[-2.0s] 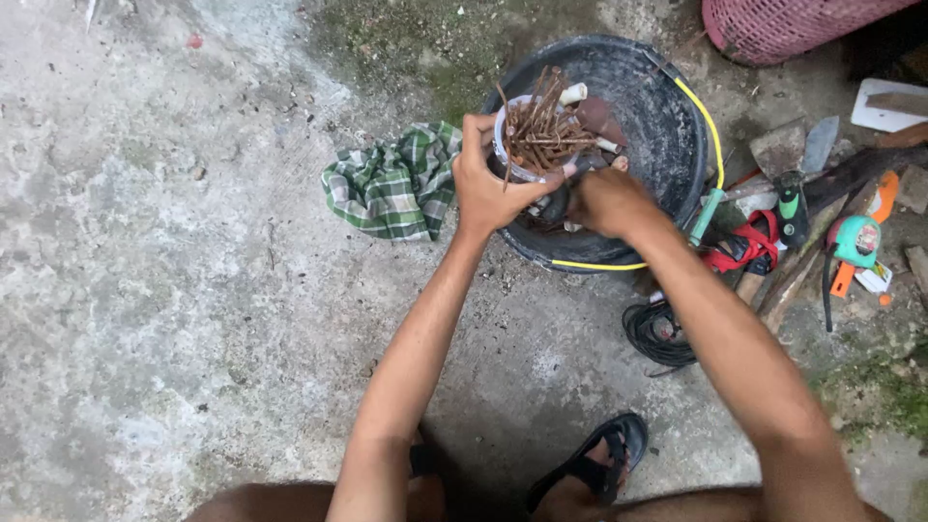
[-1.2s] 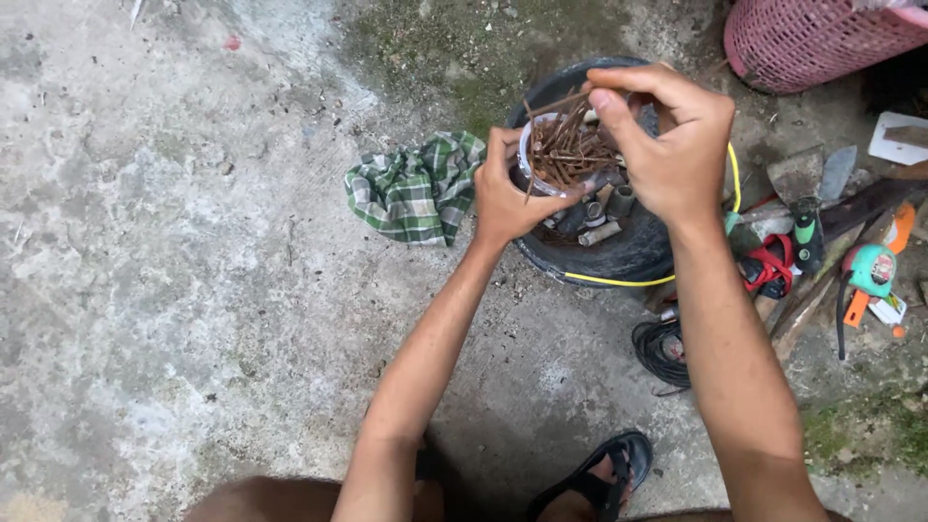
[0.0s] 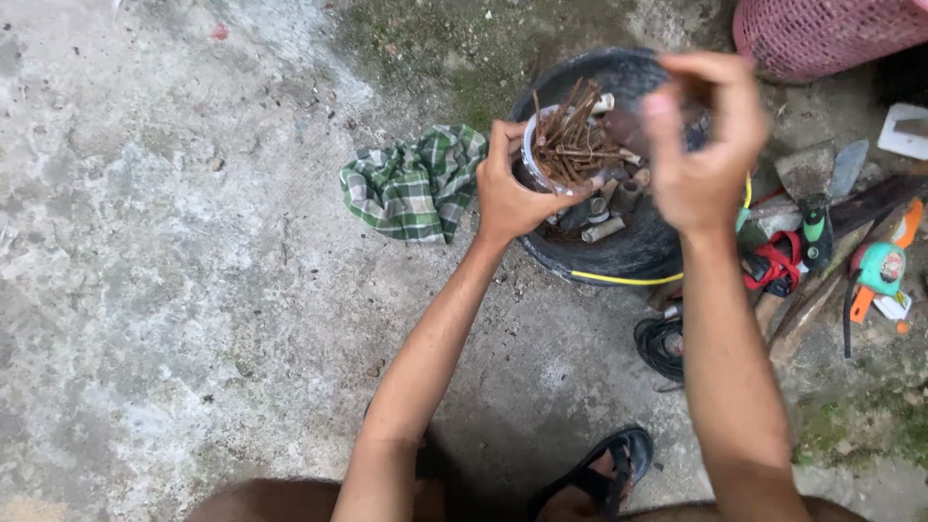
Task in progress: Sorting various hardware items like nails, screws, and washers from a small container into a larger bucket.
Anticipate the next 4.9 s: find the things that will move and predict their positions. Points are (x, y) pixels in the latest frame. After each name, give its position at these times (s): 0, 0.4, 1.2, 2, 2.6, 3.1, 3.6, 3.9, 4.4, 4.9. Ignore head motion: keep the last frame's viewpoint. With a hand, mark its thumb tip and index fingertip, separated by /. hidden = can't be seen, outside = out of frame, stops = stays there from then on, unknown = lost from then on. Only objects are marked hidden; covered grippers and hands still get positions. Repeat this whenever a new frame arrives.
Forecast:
small plastic cup of rusty nails: (563, 148) (563, 148) (565, 151) (572, 130) (573, 140) (570, 141) (567, 138) (574, 139) stops
rusty nail: hidden hidden hidden hidden hidden hidden hidden (605, 142) (579, 114) hidden
left hand: (594, 182)/(537, 127) (591, 182)/(536, 131) (594, 181)/(538, 132) (602, 162)/(546, 112) (600, 174)/(544, 121) stops
right hand: (655, 91)/(668, 68) (571, 233)/(567, 227) (572, 233)/(570, 226) (670, 126)/(700, 120) (621, 96)/(627, 67) (588, 201)/(586, 173) (578, 227)/(582, 219) (630, 183)/(620, 178) (635, 134)/(596, 108) (664, 94)/(682, 56)

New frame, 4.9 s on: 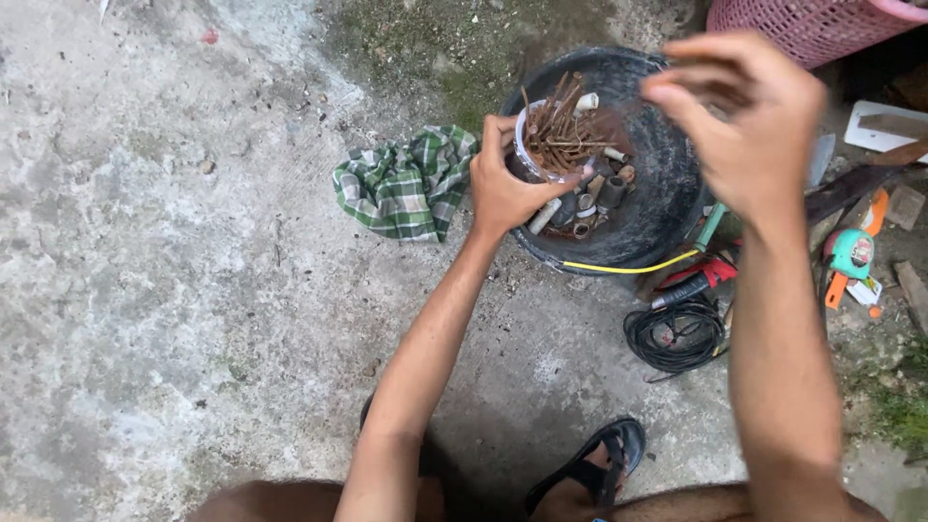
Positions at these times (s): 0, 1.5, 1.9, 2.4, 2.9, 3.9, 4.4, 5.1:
small plastic cup of rusty nails: (557, 141) (540, 139) (535, 140) (546, 138) (556, 136) (545, 151) (553, 146) (553, 148)
rusty nail: hidden hidden hidden hidden (572, 88) (527, 108) hidden hidden
right hand: (641, 96)/(655, 59) (537, 239)/(540, 228) (545, 237)/(551, 221) (608, 182)/(606, 172) (589, 85)/(598, 44) (537, 102)/(538, 88) (564, 94)/(561, 57) (589, 90)/(597, 55)

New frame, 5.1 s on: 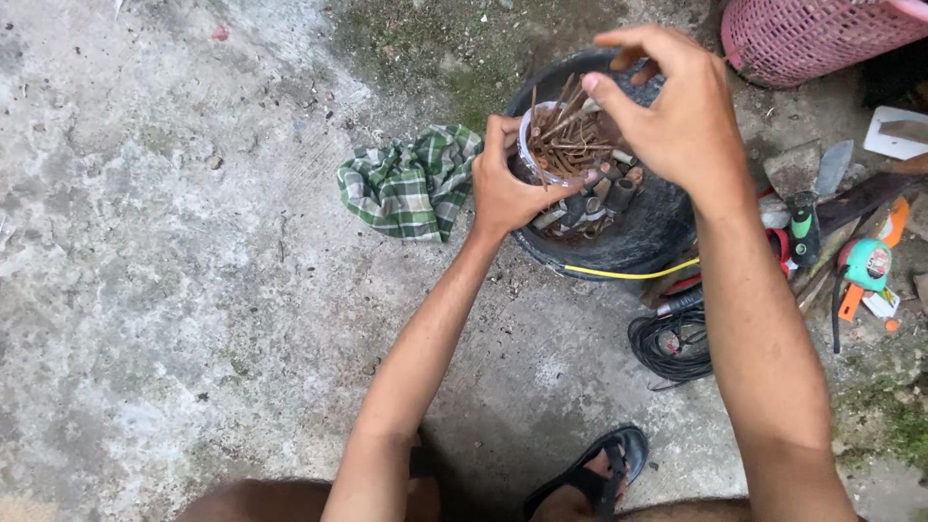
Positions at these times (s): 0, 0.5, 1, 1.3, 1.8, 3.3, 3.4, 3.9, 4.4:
rusty nail: hidden hidden hidden (649, 120) (586, 138) hidden hidden hidden hidden
right hand: (598, 83)/(607, 48) (606, 178)/(608, 172) (594, 229)/(587, 228) (682, 112)/(689, 104) (621, 144)/(630, 136) (593, 198)/(593, 197) (590, 195)/(592, 196) (720, 77)/(712, 80) (585, 108)/(570, 94)

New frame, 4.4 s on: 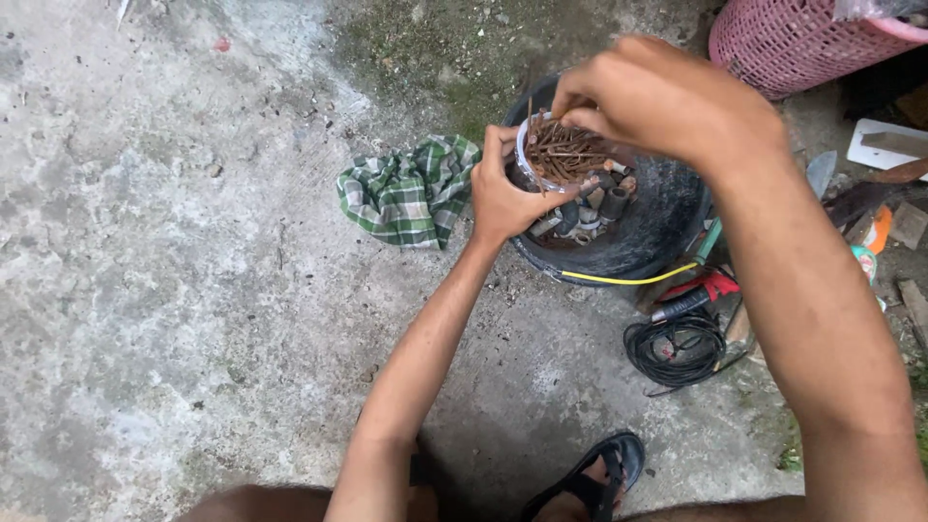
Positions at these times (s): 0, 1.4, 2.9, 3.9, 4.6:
right hand: (581, 126)/(567, 112) (644, 125)/(588, 164) (550, 243)/(550, 236) (561, 246)/(575, 230) (584, 251)/(595, 233)

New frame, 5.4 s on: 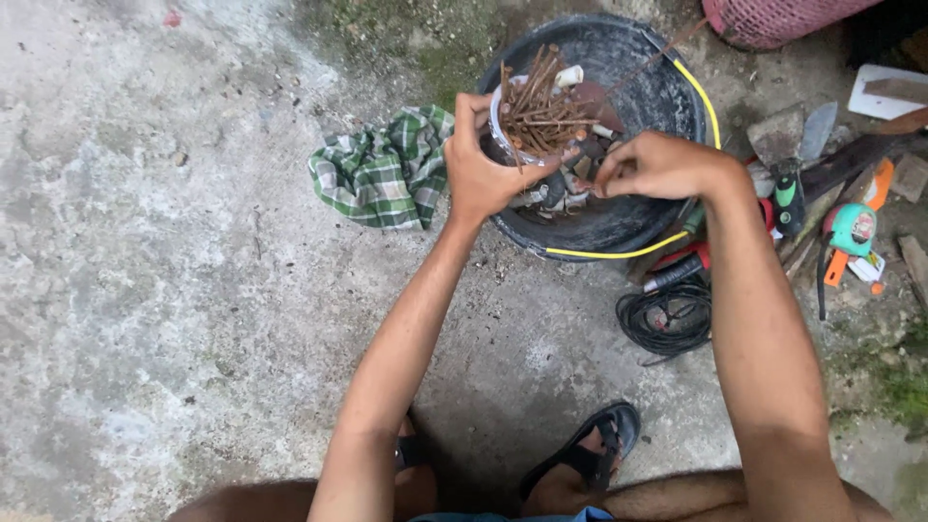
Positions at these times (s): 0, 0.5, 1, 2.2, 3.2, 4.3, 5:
nail with red plastic piece: (584, 186) (634, 95) (554, 78) (549, 77) (550, 70) (545, 72) (554, 67)
right hand: (607, 196)/(600, 191) (646, 118)/(647, 102) (551, 108)/(553, 98) (558, 185)/(563, 181) (554, 198)/(563, 186) (535, 165)/(534, 142) (703, 41)/(706, 38)

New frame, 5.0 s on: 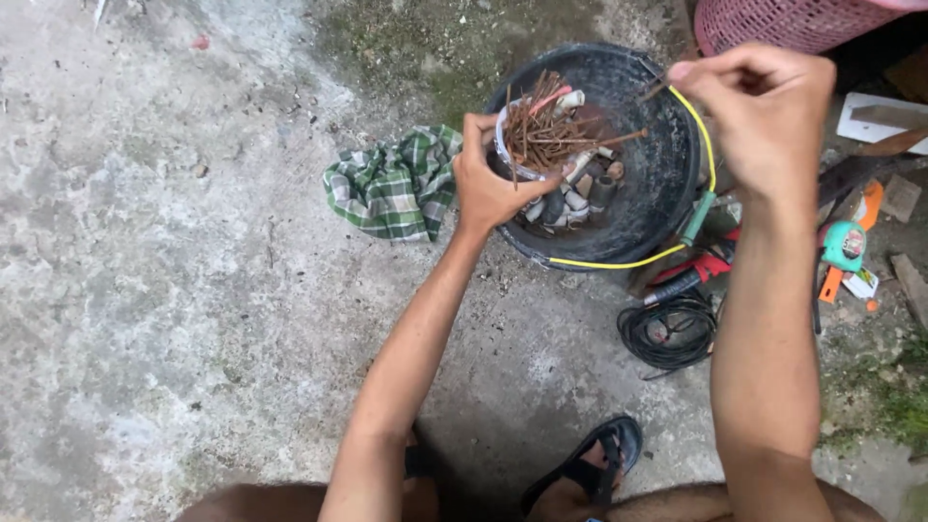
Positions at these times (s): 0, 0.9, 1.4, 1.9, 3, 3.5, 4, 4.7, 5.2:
small plastic cup of rusty nails: (536, 139) (546, 133) (548, 134) (541, 138) (402, 266) (426, 272) (441, 268) (444, 268) (446, 258)
nail with red plastic piece: (548, 100) (570, 111) (568, 112) (564, 116) hidden hidden hidden hidden hidden
rusty nail: (654, 90) (578, 136) hidden hidden hidden hidden hidden hidden hidden
left hand: (562, 169)/(505, 119) (575, 163)/(517, 117) (574, 165)/(513, 117) (573, 168)/(511, 123) (434, 274)/(376, 267) (452, 284)/(401, 271) (470, 284)/(434, 253) (472, 283)/(434, 243) (415, 285)/(397, 243)
right hand: (681, 76)/(684, 74) (591, 140)/(608, 125) (571, 196)/(588, 189) (567, 216)/(570, 177) outside (654, 129)/(661, 91) (611, 142)/(612, 115) (526, 264)/(529, 254) (541, 241)/(546, 223)

